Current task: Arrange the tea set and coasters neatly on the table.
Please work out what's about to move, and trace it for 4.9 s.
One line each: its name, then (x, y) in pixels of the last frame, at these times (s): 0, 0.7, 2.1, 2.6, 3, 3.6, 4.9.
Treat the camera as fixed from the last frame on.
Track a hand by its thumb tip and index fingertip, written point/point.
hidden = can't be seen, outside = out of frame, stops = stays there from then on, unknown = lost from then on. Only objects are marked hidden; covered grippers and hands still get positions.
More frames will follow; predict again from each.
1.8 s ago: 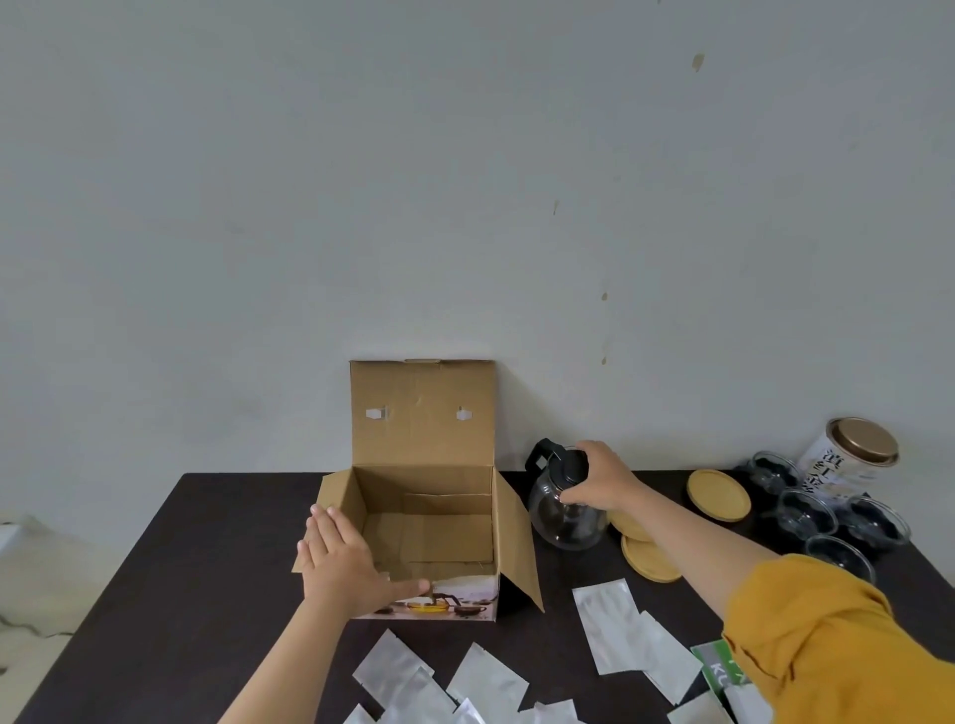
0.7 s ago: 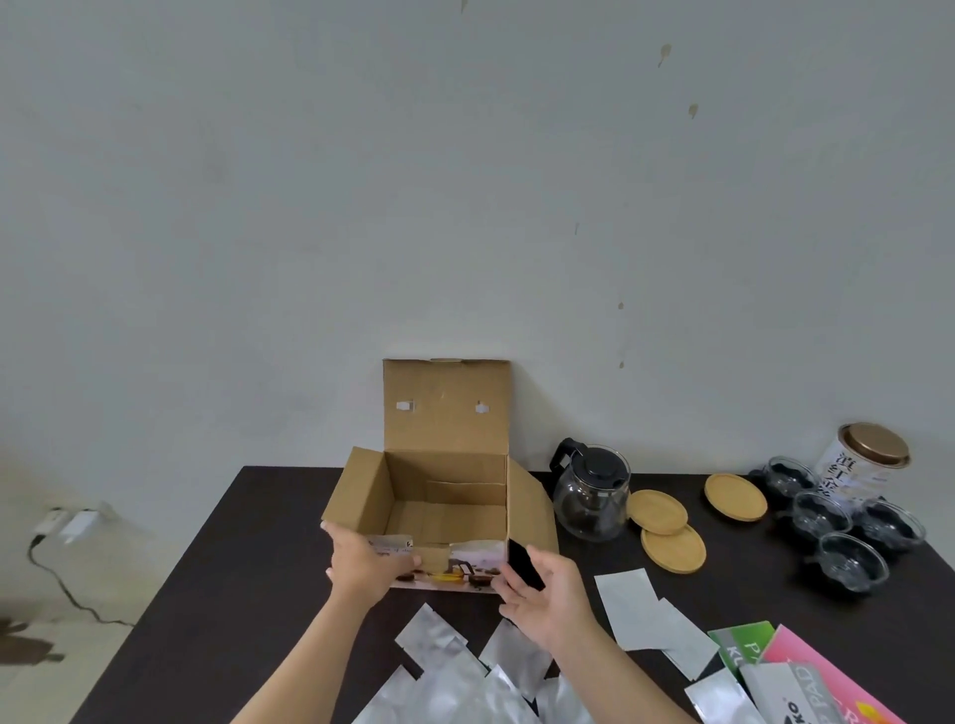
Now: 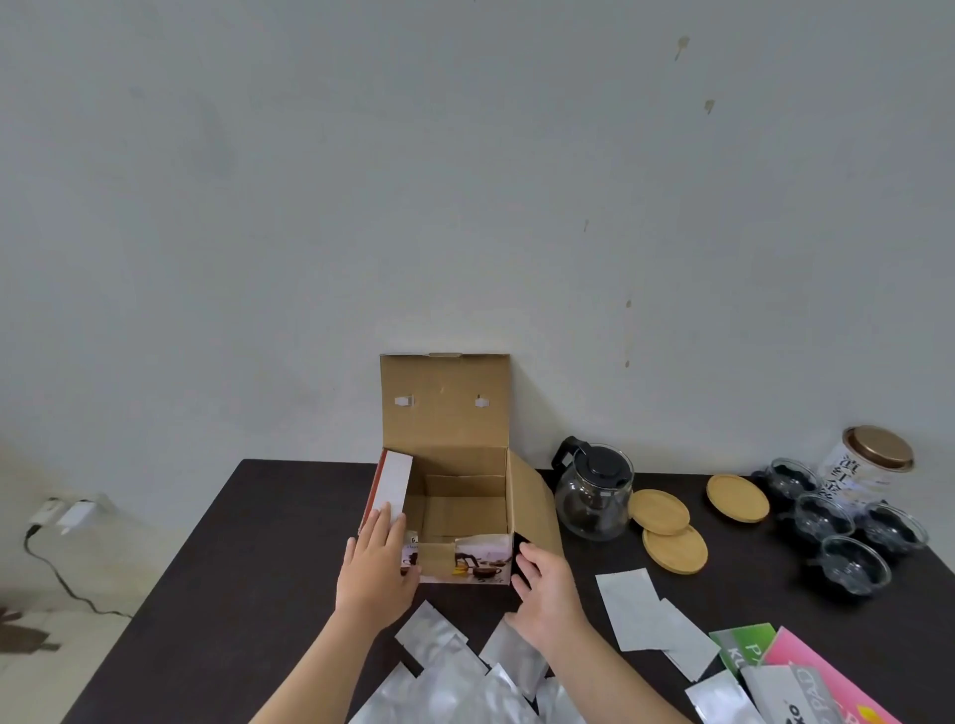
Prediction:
red cardboard tea set box: (452, 512) (408, 512) (396, 512) stops
left hand: (424, 557)/(405, 505) (379, 559)/(359, 507) (380, 564)/(340, 501) (342, 534)/(329, 512) (338, 532)/(326, 522) (331, 530)/(332, 526) (334, 523)/(324, 533)
right hand: (521, 551)/(516, 541) (503, 542)/(484, 512) (426, 490)/(455, 432) (444, 523)/(441, 493) (446, 532)/(444, 501) (448, 528)/(448, 499) (446, 533)/(451, 507)

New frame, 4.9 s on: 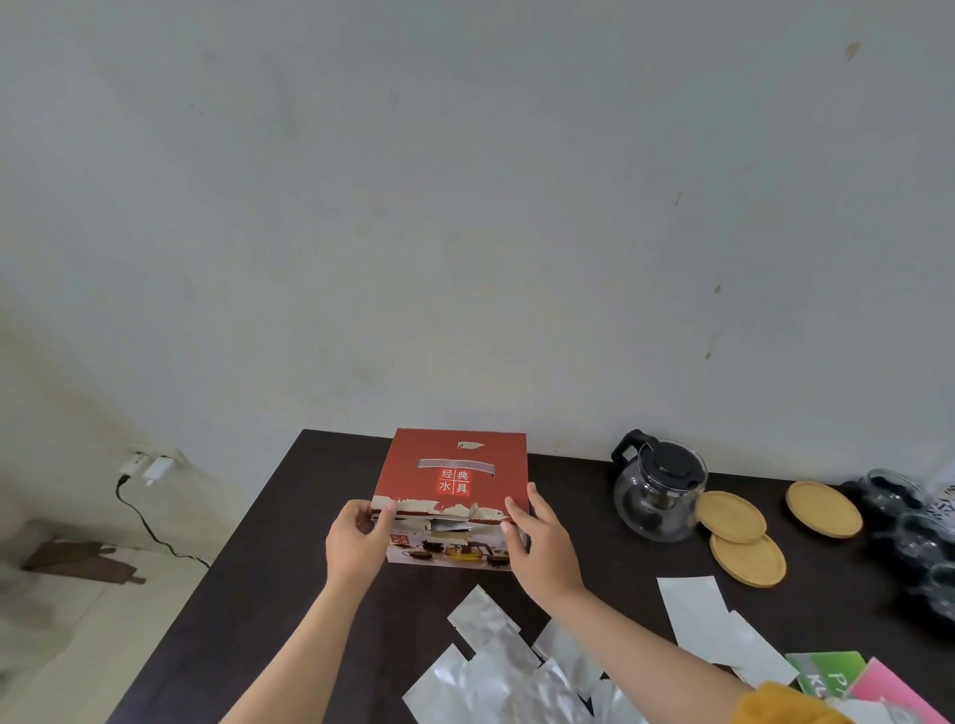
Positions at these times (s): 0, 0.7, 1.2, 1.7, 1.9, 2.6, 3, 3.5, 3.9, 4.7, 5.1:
red cardboard tea set box: (454, 496) (452, 497) (453, 499) (454, 497) (453, 495) (453, 495) (452, 493) (461, 489) (533, 469) (543, 459) (563, 458)
left hand: (393, 502)/(382, 510) (393, 507)/(390, 514) (396, 517)/(390, 511) (415, 526)/(397, 519) (414, 525)/(397, 523) (412, 524)/(397, 525) (413, 524)/(397, 523) (423, 523)/(392, 501) (489, 487)/(466, 467) (529, 516)/(501, 511) (651, 577)/(578, 546)
right hand: (503, 522)/(508, 494) (502, 514)/(506, 490) (503, 509)/(505, 486) (485, 538)/(483, 506) (466, 548)/(463, 541) (457, 548)/(457, 541) (459, 529)/(476, 496) (470, 516)/(542, 469) (543, 499)/(583, 459) (583, 497)/(596, 447) (687, 499)/(700, 460)

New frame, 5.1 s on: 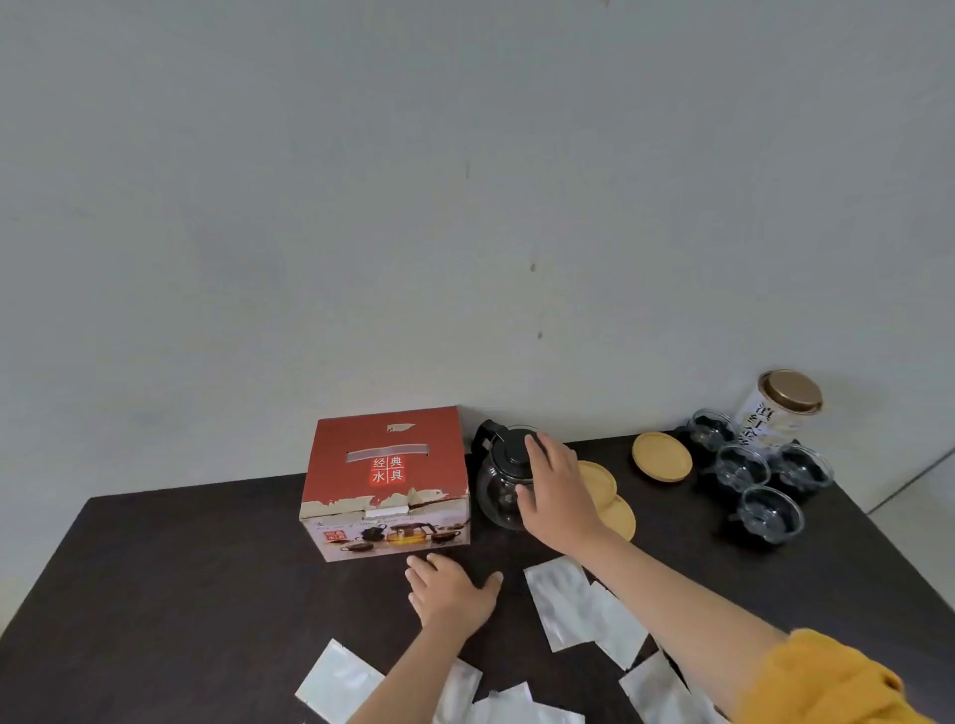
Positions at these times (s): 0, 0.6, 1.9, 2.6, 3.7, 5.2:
round wooden coaster: (594, 485) (594, 485) (644, 496) (657, 501) stops
round wooden coaster: (661, 455) (661, 455) (661, 455) (638, 438) (561, 450) (569, 457)
glass cup with black handle: (709, 431) (709, 431) (709, 431) (709, 431) (709, 431) (632, 412)
right hand: (514, 478)/(523, 432) (511, 494)/(517, 436) (636, 541)/(631, 461) (625, 468)/(632, 418) (545, 478)/(561, 437) (617, 433)/(638, 390)

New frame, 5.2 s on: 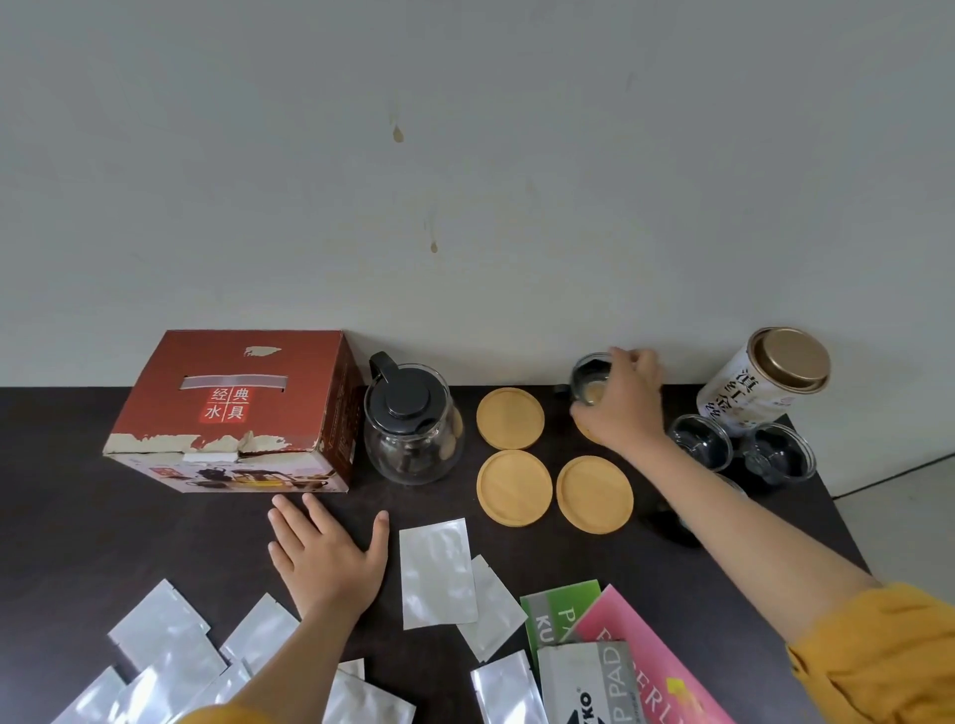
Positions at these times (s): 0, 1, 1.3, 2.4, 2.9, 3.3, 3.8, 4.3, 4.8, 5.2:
glass cup with black handle: (597, 382) (511, 409) stops
glass cup with black handle: (700, 443) (700, 443) (695, 442) (616, 401) stops
glass cup with black handle: (776, 455) (776, 455) (776, 455) (776, 455) (774, 450) (780, 446) (596, 471) (522, 476) stops
right hand: (570, 405)/(609, 356) (595, 442)/(634, 388) (663, 461)/(702, 421) (637, 429)/(664, 394) (738, 448)/(809, 444) (740, 440)/(790, 446) (557, 477)/(618, 451) (485, 486)/(551, 448) (654, 531)/(721, 518) (674, 502)/(761, 516)

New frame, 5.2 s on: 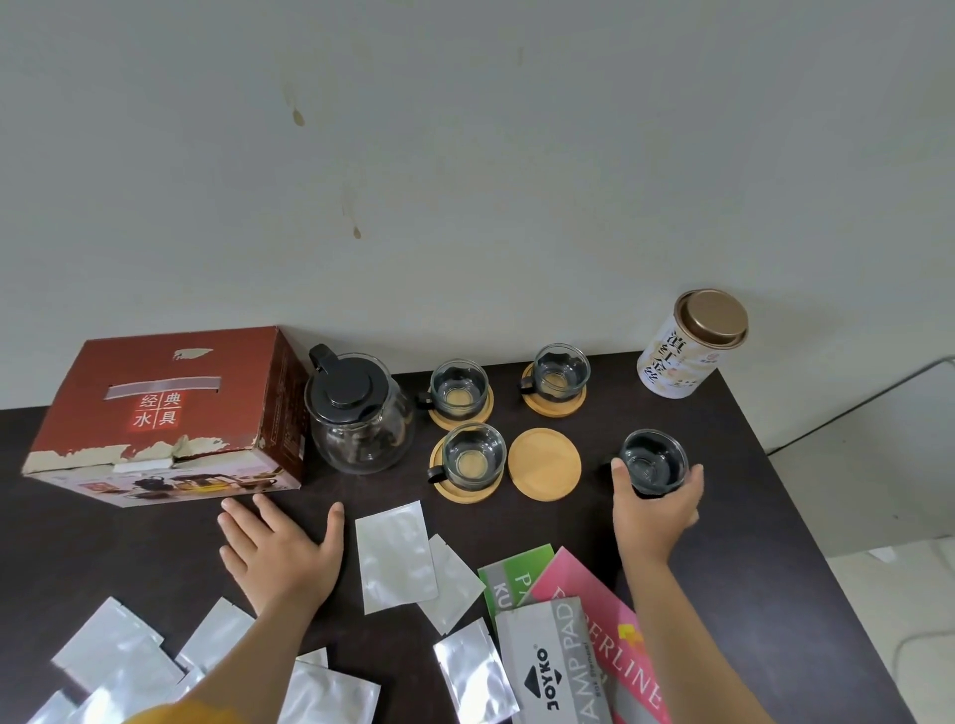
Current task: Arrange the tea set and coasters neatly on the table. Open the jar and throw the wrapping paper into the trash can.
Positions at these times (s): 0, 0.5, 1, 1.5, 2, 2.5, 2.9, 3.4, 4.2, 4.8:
glass cup with black handle: (652, 463) (595, 449) (558, 452) (557, 453) (573, 453) stops
white tea jar with Chinese lettering: (685, 349) (685, 349) (685, 349) (685, 349) (685, 349) (685, 349) (685, 349) (682, 349) (661, 352) (660, 351)
round bronze jar lid: (713, 316) (713, 316) (713, 316) (713, 316) (713, 316) (713, 316) (713, 316) (705, 314) (680, 442) (693, 443)
left hand: (335, 511)/(255, 505) (334, 510)/(255, 505) (335, 510)/(256, 505) (334, 507)/(255, 501) (337, 507)/(258, 502) (344, 505)/(292, 503) (556, 438)/(525, 407) (712, 376)/(642, 319) (690, 369)/(644, 330) (664, 388)/(607, 364)
right hand: (617, 463)/(697, 466) (553, 450)/(623, 440) (519, 463)/(591, 437) (515, 491)/(588, 450) (538, 500)/(591, 455) (550, 509)/(618, 450) (653, 412)/(672, 373) (682, 324)/(710, 298) (651, 459)/(683, 429) (648, 466)/(680, 430)

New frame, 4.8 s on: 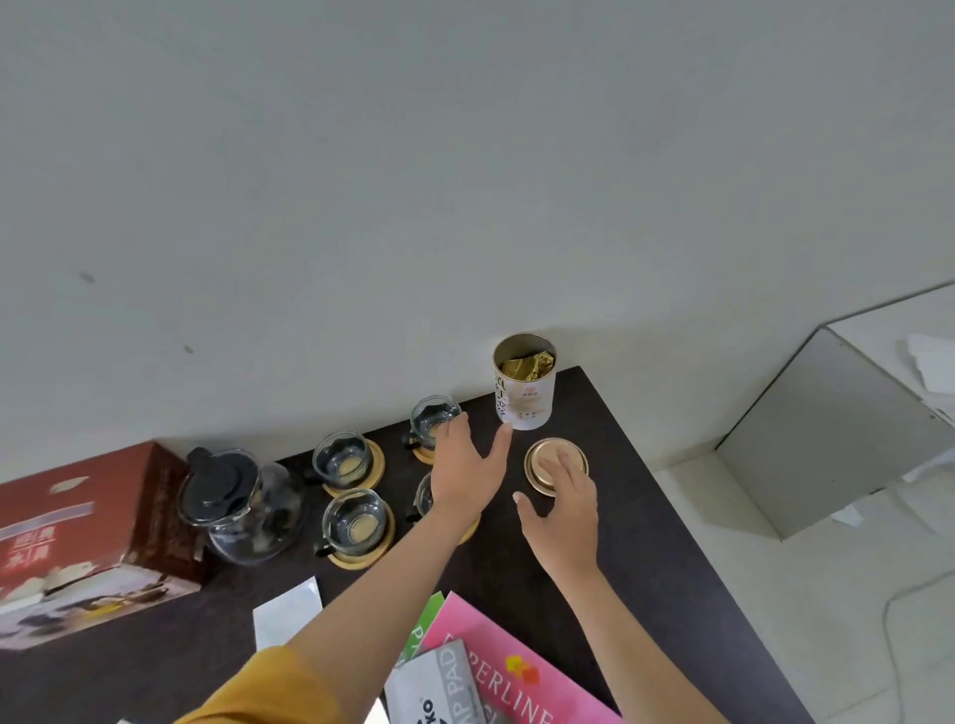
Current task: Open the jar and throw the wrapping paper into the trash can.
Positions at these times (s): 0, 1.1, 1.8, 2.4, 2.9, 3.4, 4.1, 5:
round bronze jar lid: (555, 466) (540, 482) stops
left hand: (505, 424)/(463, 410) outside outside outside outside outside outside outside
right hand: (517, 497)/(542, 456) outside outside outside/(261, 692) outside outside outside outside

